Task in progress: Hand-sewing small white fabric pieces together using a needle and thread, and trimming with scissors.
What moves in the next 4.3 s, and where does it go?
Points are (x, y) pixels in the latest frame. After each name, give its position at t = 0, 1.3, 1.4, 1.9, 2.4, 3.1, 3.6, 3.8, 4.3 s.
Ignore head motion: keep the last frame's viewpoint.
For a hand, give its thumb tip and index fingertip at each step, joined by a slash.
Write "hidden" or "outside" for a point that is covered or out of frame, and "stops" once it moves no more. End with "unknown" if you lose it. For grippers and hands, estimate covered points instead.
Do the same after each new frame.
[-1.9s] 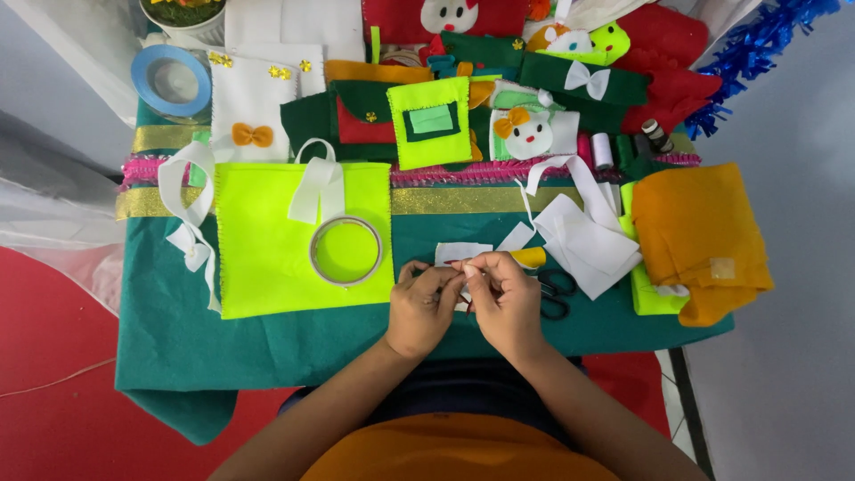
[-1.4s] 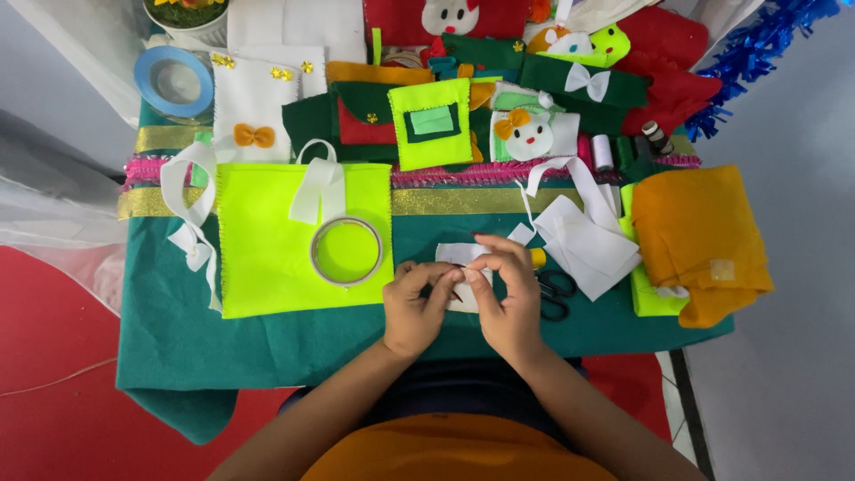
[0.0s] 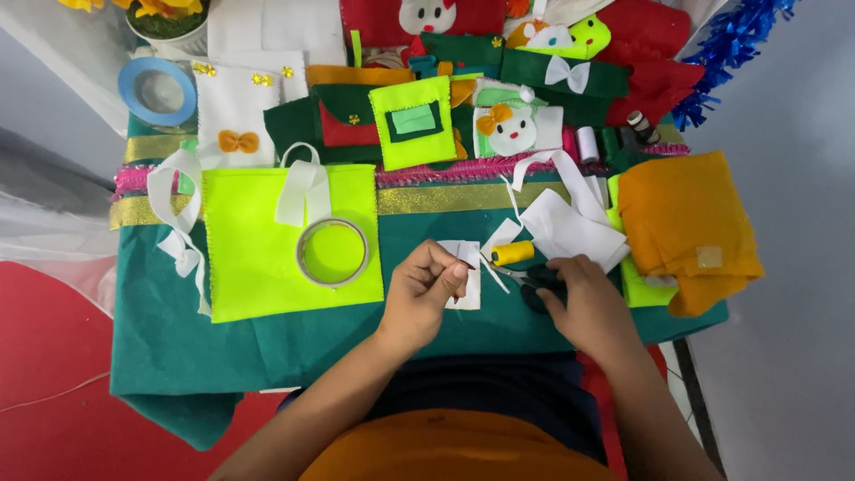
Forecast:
black-handled scissors: (534, 282) (559, 300) (553, 296) (494, 225) (517, 214) (517, 225) (485, 232) (505, 228) (570, 211)
sewing needle: (458, 251) (429, 227) (423, 228) (424, 232) (426, 236) hidden hidden hidden hidden
left hand: (463, 265)/(460, 274) (427, 239)/(445, 237) (424, 239)/(441, 237) (416, 254)/(418, 264) (435, 250)/(414, 226) (450, 256)/(406, 192) (438, 262)/(395, 200) (451, 262)/(403, 196) (484, 244)/(447, 171)
right hand: (540, 289)/(549, 268) (562, 315)/(568, 294) (560, 310)/(564, 290) (499, 237)/(512, 221) (506, 223)/(521, 212) (508, 236)/(522, 215) (489, 236)/(499, 225) (488, 234)/(507, 223) (540, 225)/(558, 219)

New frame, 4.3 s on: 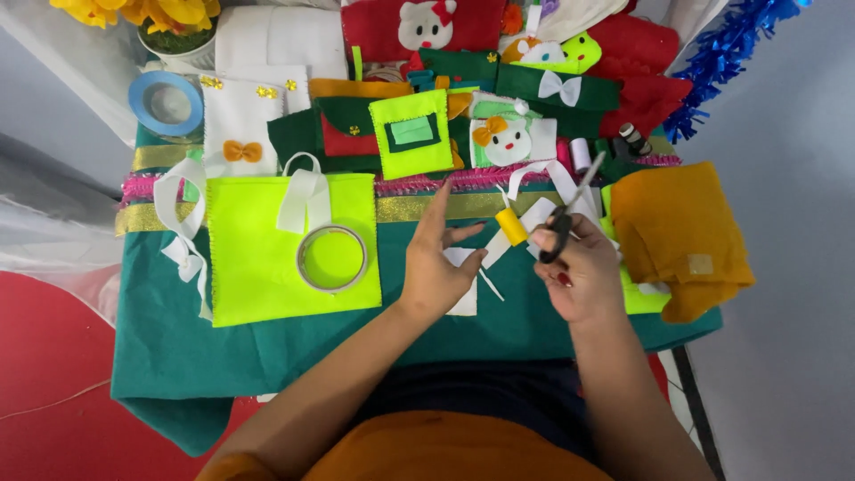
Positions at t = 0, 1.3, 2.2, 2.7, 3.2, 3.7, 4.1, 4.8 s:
black-handled scissors: (562, 219) (557, 255) (542, 302) (536, 304) (530, 307) (535, 311) (562, 276) (574, 288)
left hand: (480, 251)/(442, 180) (504, 280)/(499, 190) (496, 250)/(478, 181) (495, 256)/(477, 188) (497, 262)/(489, 199) (498, 263)/(488, 202) (481, 250)/(460, 181) (480, 260)/(445, 191)
right hand: (534, 234)/(551, 228) (522, 271)/(542, 256) (519, 321)/(529, 310) (513, 321)/(522, 318) (508, 324)/(521, 324) (512, 324)/(527, 328) (555, 294)/(578, 275) (483, 279)/(487, 255)

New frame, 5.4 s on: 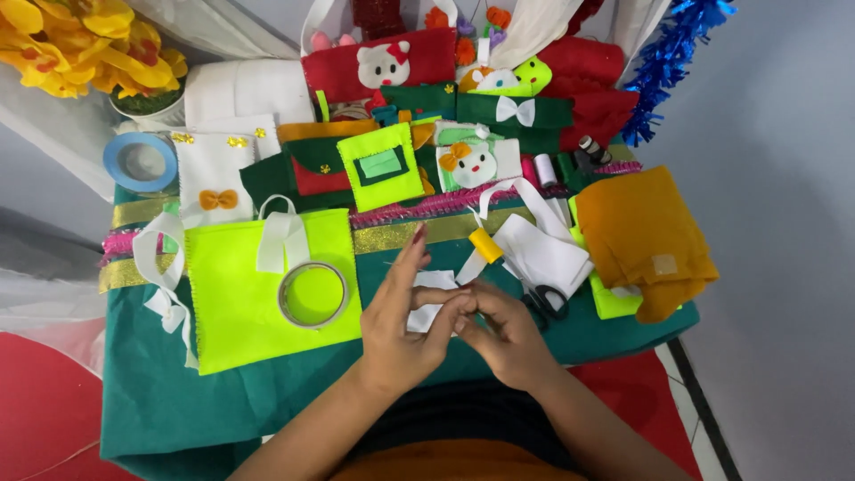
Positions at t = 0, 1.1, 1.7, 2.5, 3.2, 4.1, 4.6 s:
sewing needle: hidden (464, 284) (488, 311) (486, 313) (487, 309) (483, 312) (478, 314)
left hand: (457, 297)/(416, 243) (440, 290)/(427, 242) (453, 320)/(442, 297) (479, 319)/(479, 310) (479, 312)/(484, 308) (476, 315)/(481, 311) (472, 318)/(473, 312)
right hand: (451, 313)/(453, 327) (472, 296)/(470, 310) (510, 307)/(501, 308) (500, 313)/(493, 310) (500, 311)/(495, 308) (498, 317)/(493, 311) (490, 315)/(486, 311)

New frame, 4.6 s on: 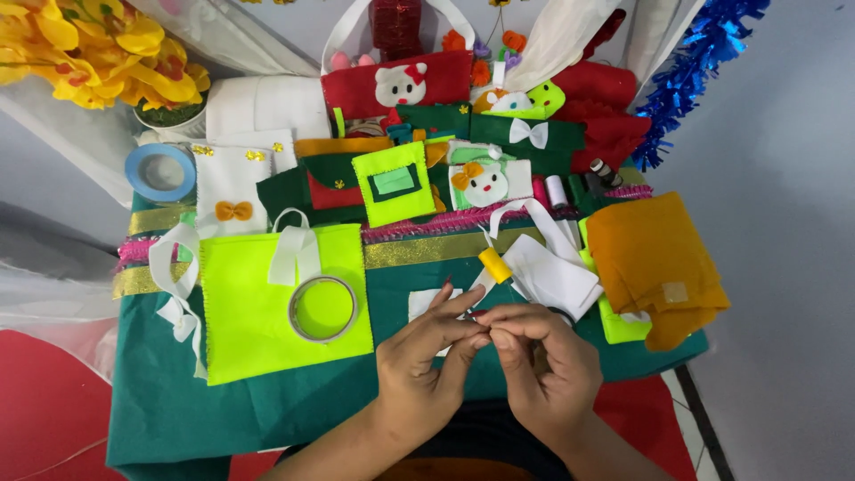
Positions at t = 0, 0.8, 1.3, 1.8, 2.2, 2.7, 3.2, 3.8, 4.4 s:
sewing needle: (489, 333) (482, 327) (460, 319) (459, 314) (491, 329) (486, 333) (480, 339) (476, 338) (468, 332)
left hand: (483, 337)/(484, 331) (467, 336)/(473, 329) (441, 330)/(453, 331) (452, 326)/(458, 328) (481, 329)/(485, 332) (500, 356)/(509, 359) (462, 345)/(481, 342) (462, 342)/(479, 337) (454, 342)/(468, 335)
right hand: (501, 334)/(497, 330) (494, 327)/(488, 321) (483, 307)/(476, 306) (517, 296)/(512, 298) (567, 292)/(558, 300) (555, 307)/(526, 252) (500, 338)/(498, 348) (504, 344)/(482, 274) (499, 322)/(493, 331)

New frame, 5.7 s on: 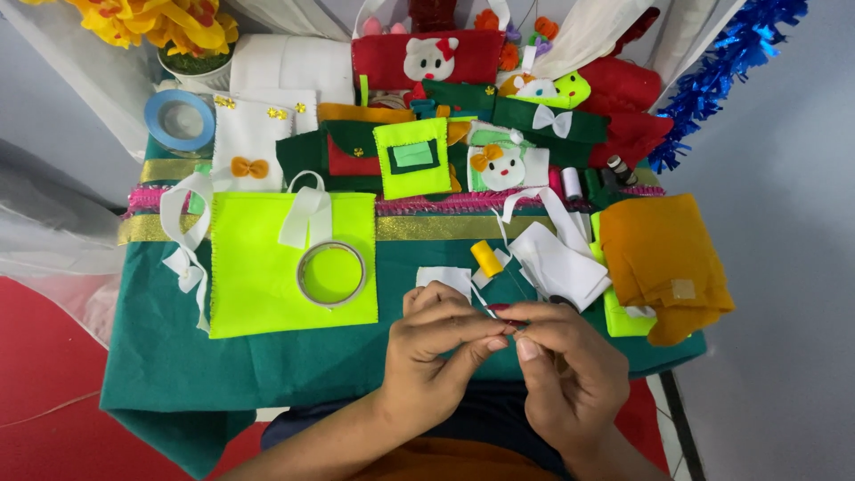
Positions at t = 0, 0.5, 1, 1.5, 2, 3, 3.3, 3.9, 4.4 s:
sewing needle: (512, 334) (510, 333) (516, 330) (518, 328) (513, 331) (495, 329) (491, 322) (492, 323) (495, 328)
left hand: (507, 341)/(513, 327) (506, 340)/(510, 329) (509, 337)/(515, 328) (511, 332)/(515, 327) (510, 335)/(513, 333) (493, 325)/(500, 327) (489, 317)/(498, 324) (482, 318)/(496, 329) (477, 320)/(493, 337)
right hand: (529, 337)/(515, 346) (527, 335)/(516, 342) (531, 332)/(519, 339) (535, 328)/(517, 325) (534, 339)/(530, 320) (510, 333)/(497, 326) (505, 325)/(494, 316) (504, 322)/(494, 316) (510, 328)/(498, 322)

